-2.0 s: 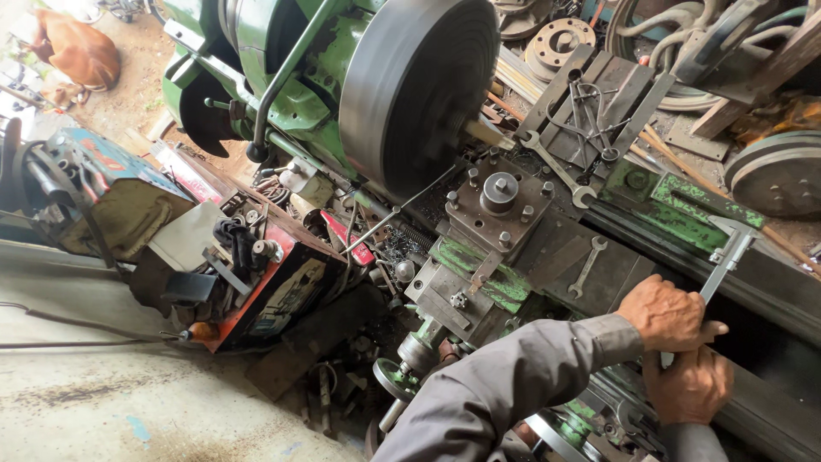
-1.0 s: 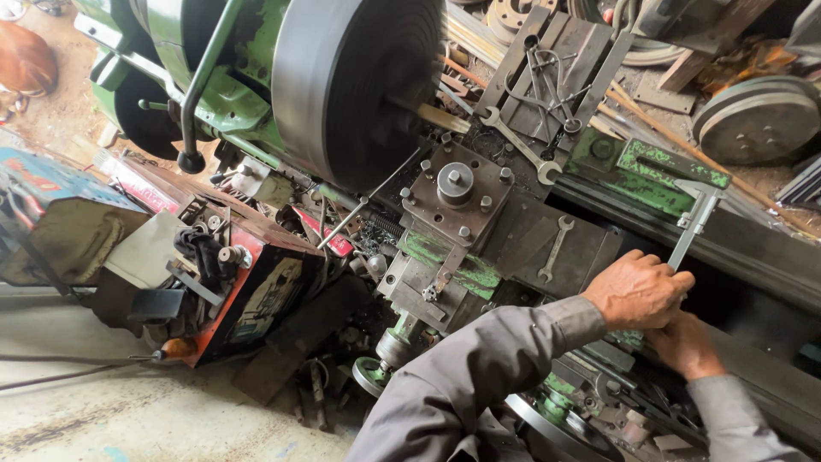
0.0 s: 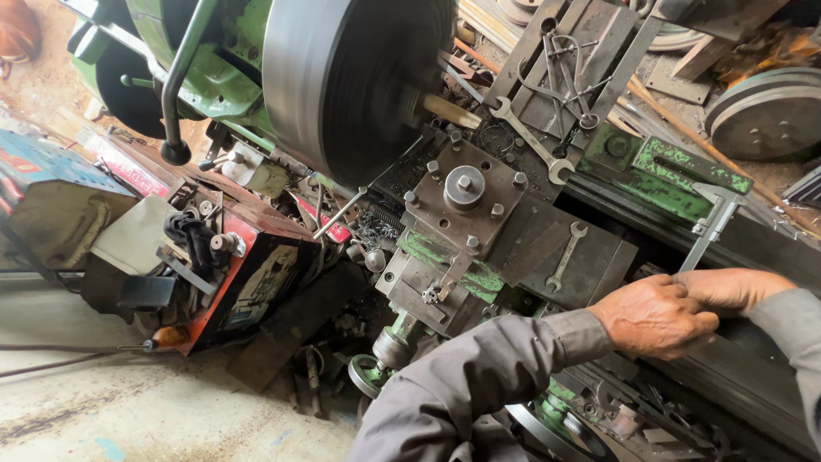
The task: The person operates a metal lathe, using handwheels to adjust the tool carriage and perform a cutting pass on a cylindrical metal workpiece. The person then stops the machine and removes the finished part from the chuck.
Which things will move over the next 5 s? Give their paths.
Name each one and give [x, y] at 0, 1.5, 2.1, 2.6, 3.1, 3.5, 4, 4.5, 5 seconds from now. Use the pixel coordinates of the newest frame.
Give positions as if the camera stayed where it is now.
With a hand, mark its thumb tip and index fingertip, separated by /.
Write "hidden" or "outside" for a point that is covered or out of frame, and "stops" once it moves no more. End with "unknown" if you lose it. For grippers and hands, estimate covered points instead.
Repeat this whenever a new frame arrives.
steel ball crank handle: [693, 312] hidden [667, 297] [668, 298] [670, 298] [670, 301] [681, 297] [679, 297] [665, 304]
left hand: [710, 341]/[689, 326] [717, 297]/[693, 280] [641, 322]/[666, 273] [639, 296]/[642, 289] [649, 294]/[648, 288] [642, 297]/[648, 288] [654, 315]/[647, 309] [640, 326]/[643, 305] [649, 318]/[661, 291]
right hand: [670, 319]/[650, 313] [674, 321]/[684, 317] [664, 315]/[682, 302] [677, 303]/[676, 298] [673, 312]/[679, 304] [680, 314]/[678, 304] [652, 316]/[666, 319] [636, 319]/[657, 324] [647, 328]/[641, 313]

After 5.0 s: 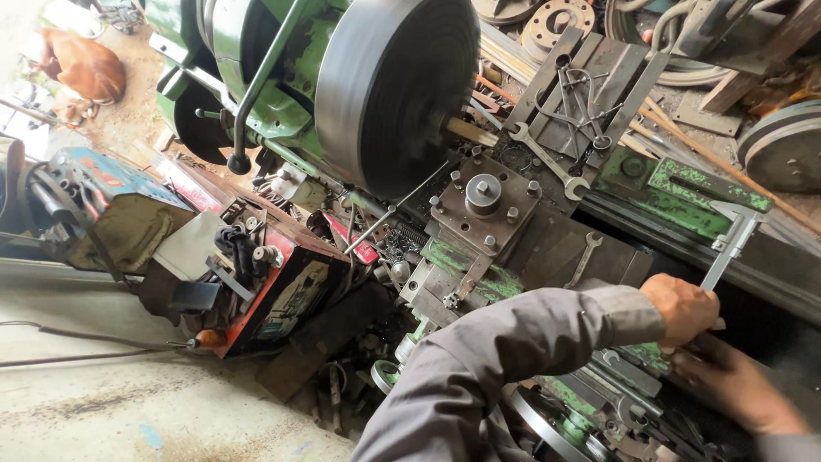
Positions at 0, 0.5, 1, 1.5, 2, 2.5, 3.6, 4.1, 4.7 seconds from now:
steel ball crank handle: [699, 334] [698, 352] [699, 353] [704, 346] [708, 332] [717, 331] [702, 342] [720, 331] [740, 366]
left hand: [681, 347]/[694, 320] [691, 323]/[694, 308] [681, 344]/[705, 306] [674, 361]/[730, 312] [696, 348]/[721, 311] [719, 359]/[721, 305] [687, 338]/[690, 311] [692, 331]/[691, 318] [703, 348]/[701, 333]
right hand: [681, 359]/[675, 344] [715, 307]/[684, 319] [698, 320]/[676, 339] [693, 338]/[673, 327] [696, 355]/[689, 338] [702, 361]/[709, 335] [686, 358]/[725, 305] [706, 346]/[704, 336] [708, 366]/[687, 352]

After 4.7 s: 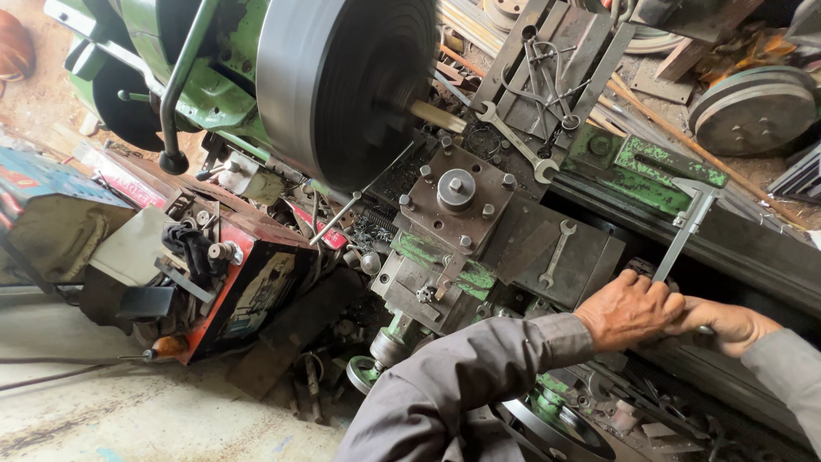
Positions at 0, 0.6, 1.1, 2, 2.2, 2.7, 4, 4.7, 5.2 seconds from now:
steel ball crank handle: [693, 326] [675, 327] [661, 328] [662, 311] [663, 320] [665, 321] hidden [660, 327] [661, 331]
small green handwheel with steel rim: [366, 375] [366, 375] [366, 375] [366, 375] [366, 375] [366, 375] [366, 375] [366, 375] [379, 393]
left hand: [661, 313]/[660, 299] [651, 335]/[666, 308] [646, 326]/[661, 295] [648, 315]/[655, 297] [647, 311]/[653, 298] [647, 337]/[646, 301] [704, 357]/[675, 298] [582, 431]/[581, 404] [378, 411]/[366, 380]
right hand: [664, 327]/[645, 314] [651, 347]/[635, 313] [635, 341]/[652, 295] [643, 334]/[645, 308] [664, 319]/[648, 304] [664, 311]/[638, 304] [673, 344]/[670, 292] [645, 355]/[688, 308] [645, 354]/[692, 317]

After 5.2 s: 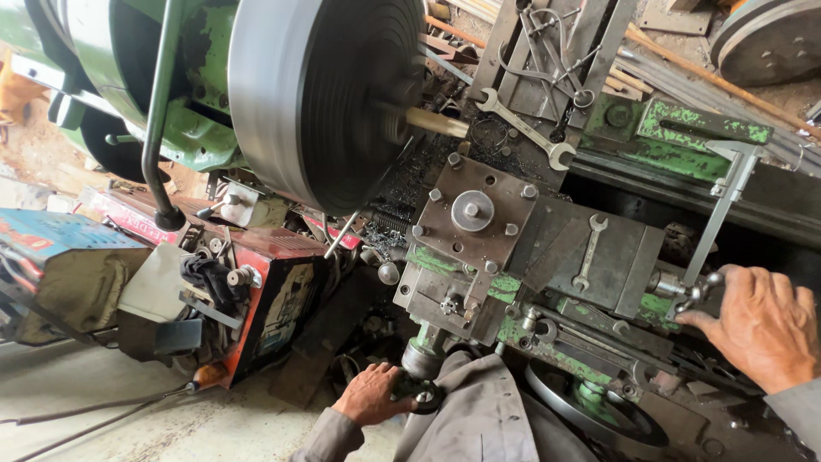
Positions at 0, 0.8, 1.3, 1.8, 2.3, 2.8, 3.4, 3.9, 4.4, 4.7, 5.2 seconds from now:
small green handwheel with steel rim: [414, 393] [414, 396] [412, 395] [412, 396] [411, 397] [410, 398] [408, 395] [410, 393] [415, 385] [397, 380] [397, 380]
left hand: [416, 408]/[399, 378] [406, 415]/[400, 377] [405, 416]/[402, 379] [405, 417]/[398, 378] [404, 418]/[401, 381] [403, 417]/[398, 382] [417, 420]/[403, 390] [419, 419]/[399, 387] [438, 400]/[419, 371] [527, 404]/[529, 373] [642, 401]/[681, 373]
right hand: [683, 318]/[732, 274] [693, 313]/[737, 317] [692, 319]/[724, 296] [687, 316]/[703, 277] [698, 313]/[709, 289] [698, 315]/[713, 292] [732, 299]/[696, 277] [675, 318]/[716, 270] [681, 301]/[696, 290] [687, 294]/[694, 290] [685, 284]/[687, 291]

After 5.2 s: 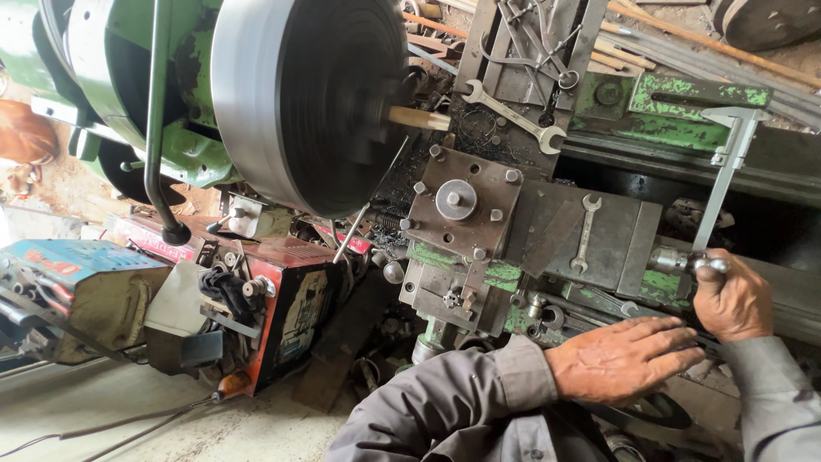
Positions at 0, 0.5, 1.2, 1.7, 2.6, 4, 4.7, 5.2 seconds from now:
steel ball crank handle: [707, 263] [708, 256] [721, 263] [730, 268] hidden hidden [736, 253] [731, 251]
left hand: [662, 383]/[700, 351] [693, 332]/[720, 286] [706, 267]/[729, 223] [717, 236]/[714, 215] [701, 277]/[703, 266] [699, 289]/[722, 242] [705, 263]/[712, 223] [701, 264]/[700, 220]
right hand: [700, 260]/[705, 268] [697, 264]/[695, 256] [697, 235]/[687, 228] [707, 222]/[695, 231] [701, 279]/[716, 245] [715, 273]/[697, 258] [710, 273]/[684, 260] [716, 267]/[736, 216]

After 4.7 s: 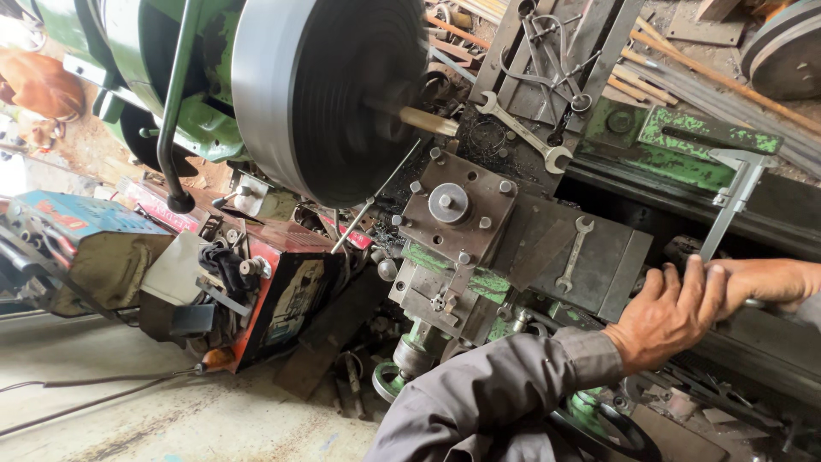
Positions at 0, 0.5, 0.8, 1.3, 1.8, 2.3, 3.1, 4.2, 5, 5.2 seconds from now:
steel ball crank handle: [736, 298] [731, 294] [718, 322] hidden hidden hidden hidden [724, 315] [713, 318] [714, 315]
left hand: [703, 303]/[715, 264] [699, 303]/[703, 259] [695, 316]/[697, 270] [694, 331]/[692, 312] [691, 336]/[690, 331] [688, 314]/[694, 292] [691, 316]/[718, 272] [697, 311]/[692, 261] [666, 324]/[682, 319] [673, 327]/[681, 325]
right hand: [709, 315]/[684, 298] [716, 309]/[741, 260] [680, 320]/[722, 289] [675, 307]/[710, 282] [658, 302]/[687, 290] [681, 297]/[691, 309] [701, 297]/[697, 305] [715, 327]/[725, 282] [689, 332]/[703, 284] [700, 331]/[715, 277]

